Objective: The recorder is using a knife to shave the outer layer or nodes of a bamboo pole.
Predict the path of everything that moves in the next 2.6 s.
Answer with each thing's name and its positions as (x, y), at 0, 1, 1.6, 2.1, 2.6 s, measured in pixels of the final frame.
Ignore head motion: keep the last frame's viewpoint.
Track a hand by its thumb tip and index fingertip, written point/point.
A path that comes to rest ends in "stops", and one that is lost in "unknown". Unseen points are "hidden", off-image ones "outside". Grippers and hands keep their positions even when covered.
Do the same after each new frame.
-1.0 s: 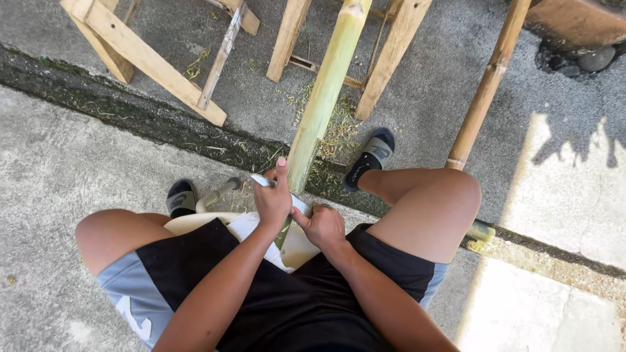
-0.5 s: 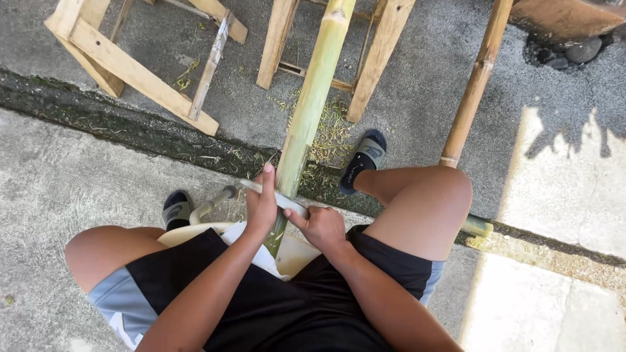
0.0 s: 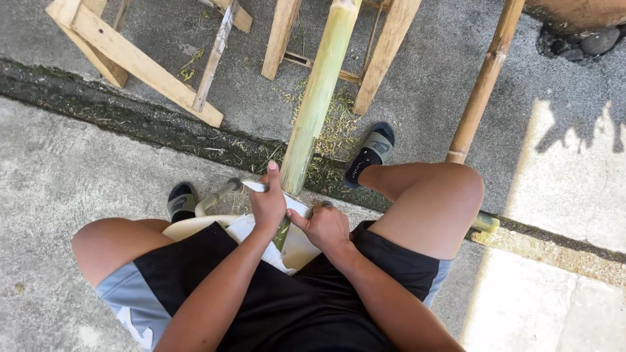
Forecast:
steel knife: (288, 201) (283, 201) (294, 187) (286, 203) (301, 179)
left hand: (273, 165)/(283, 184) (267, 170)/(278, 182) (282, 150)/(289, 177) (269, 166)/(279, 193) (288, 143)/(289, 175)
right hand: (286, 214)/(315, 224) (286, 215)/(318, 224) (296, 199)/(321, 211) (287, 216)/(317, 226) (299, 191)/(327, 206)

